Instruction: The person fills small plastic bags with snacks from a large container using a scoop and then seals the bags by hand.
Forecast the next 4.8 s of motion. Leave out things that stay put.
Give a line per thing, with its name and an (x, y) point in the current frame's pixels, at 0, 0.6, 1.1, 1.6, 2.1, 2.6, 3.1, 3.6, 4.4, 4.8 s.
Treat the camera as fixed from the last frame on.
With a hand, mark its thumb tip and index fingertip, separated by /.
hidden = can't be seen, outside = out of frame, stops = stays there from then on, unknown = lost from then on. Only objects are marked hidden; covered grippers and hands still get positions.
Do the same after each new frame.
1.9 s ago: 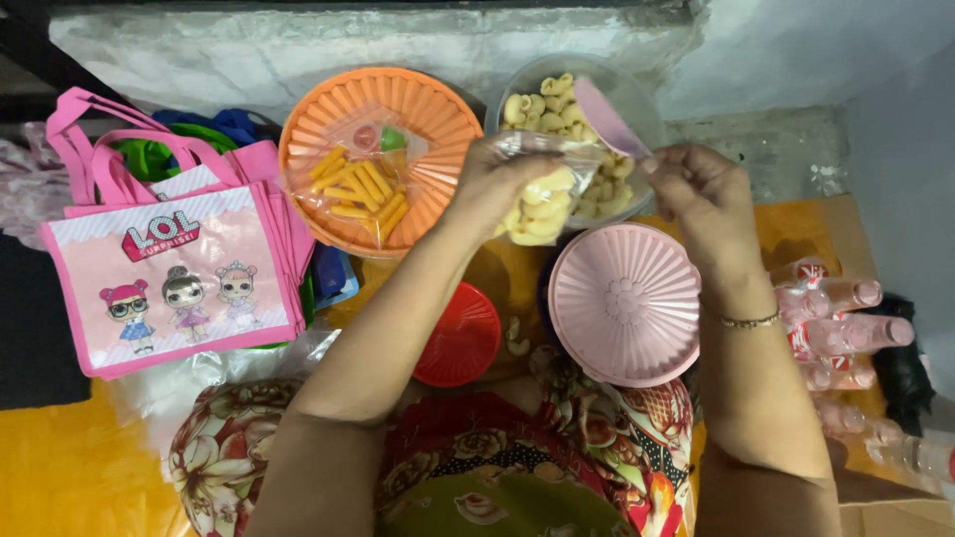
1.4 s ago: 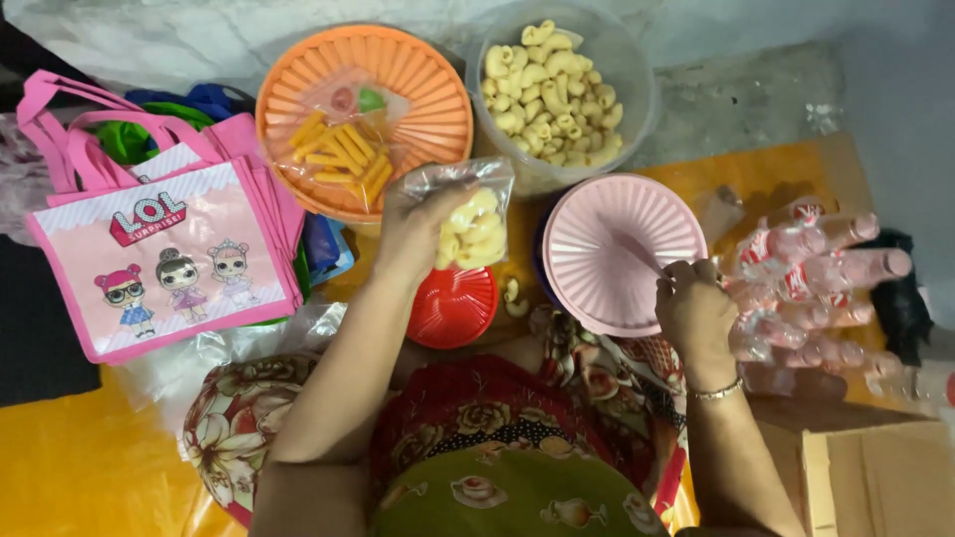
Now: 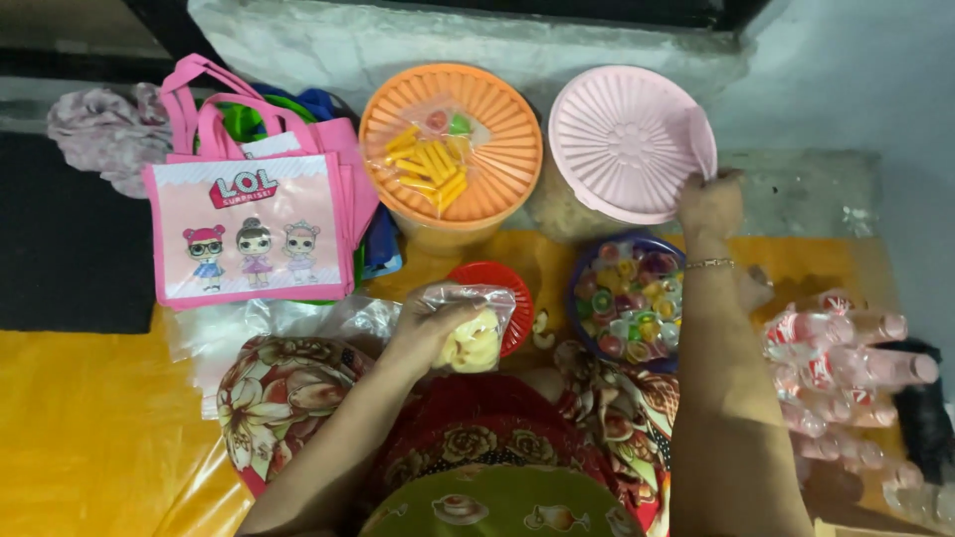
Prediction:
small clear plastic bag of macaroni snacks: (473, 330) (475, 329) (508, 333) (465, 338) (529, 361) (542, 369) (556, 386) (549, 383) (549, 391) (523, 366)
lilac plastic scoop: (703, 152) (616, 135) (611, 135) (611, 155) stops
left hand: (491, 306)/(481, 306) (489, 303)/(485, 297) (527, 314)/(524, 304) (476, 321)/(470, 312) (549, 342)/(546, 326) (546, 352)/(553, 345) (552, 365)/(562, 372) (541, 366)/(546, 378) (540, 371)/(546, 361) (514, 340)/(514, 329)
right hand: (703, 178)/(713, 181) (616, 157)/(643, 134) (611, 158)/(645, 133) (622, 177)/(649, 148) (555, 336)/(554, 329) (572, 363)/(582, 356) (569, 382)/(575, 365) (560, 381)/(563, 376) (553, 376)/(554, 377) (569, 369)/(571, 364)

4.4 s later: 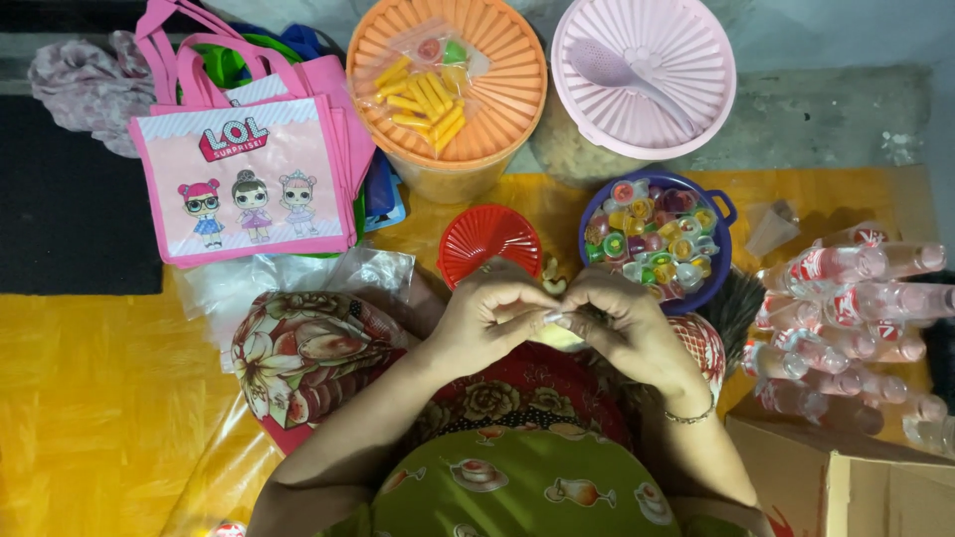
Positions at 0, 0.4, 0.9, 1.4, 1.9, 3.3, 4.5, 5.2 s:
small clear plastic bag of macaroni snacks: (557, 330) (529, 307) (548, 334) (549, 321) (551, 325) (554, 340) (546, 323) (544, 333)
left hand: (546, 310)/(552, 299) (519, 280)/(519, 268) (541, 316)/(548, 308) (544, 302)/(544, 305) (546, 309)/(547, 312) (547, 315)/(544, 317) (546, 346)/(557, 314) (550, 351)/(548, 328)
right hand: (560, 315)/(561, 315) (577, 307)/(579, 302) (570, 318)/(574, 318) (584, 301)/(590, 296) (581, 308)/(589, 297) (574, 307)/(578, 316) (586, 301)/(580, 258) (552, 294)/(553, 284)

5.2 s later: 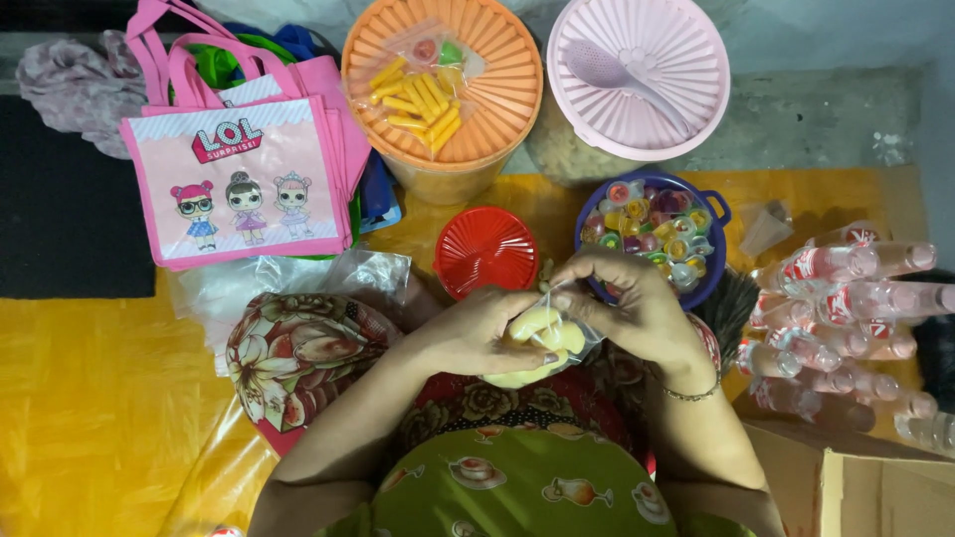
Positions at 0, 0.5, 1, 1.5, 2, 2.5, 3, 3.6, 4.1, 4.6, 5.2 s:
small clear plastic bag of macaroni snacks: (543, 339) (543, 338) (544, 325) (547, 316) (544, 312) (546, 319) (552, 333) (551, 277) (552, 274) (554, 264) (555, 266)
left hand: (549, 357)/(547, 334) (551, 355)/(546, 333) (551, 348)/(553, 320) (553, 298)/(558, 293) (545, 303)/(547, 301) (542, 303)/(542, 299) (532, 311)/(536, 299) (542, 318)/(543, 300) (530, 321)/(533, 300) stops
right hand: (552, 300)/(552, 290) (553, 289)/(554, 295) (567, 300)/(569, 301) (553, 315)/(557, 310) (558, 310)/(560, 307) (573, 309)/(580, 314) (584, 304)/(602, 319) (558, 301)/(561, 279) (543, 324)/(548, 304) (559, 305)/(555, 303) (552, 303)/(551, 301)

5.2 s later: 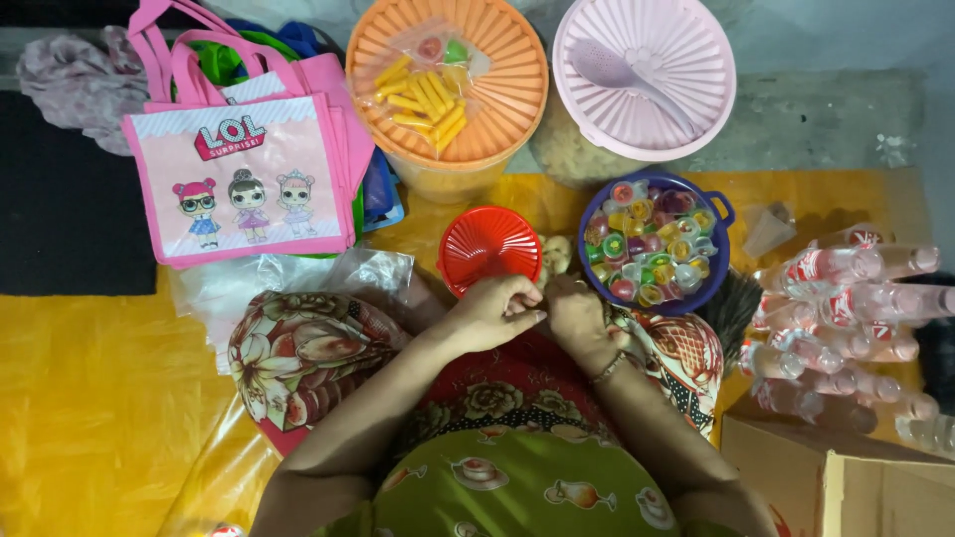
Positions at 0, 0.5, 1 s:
small clear plastic bag of macaroni snacks: (557, 261) (575, 332) (573, 333)
left hand: (538, 317)/(540, 297) (572, 330)/(577, 302) (560, 324)/(566, 328)
right hand: (554, 298)/(553, 297) (608, 305)/(606, 288) (599, 298)/(602, 300)

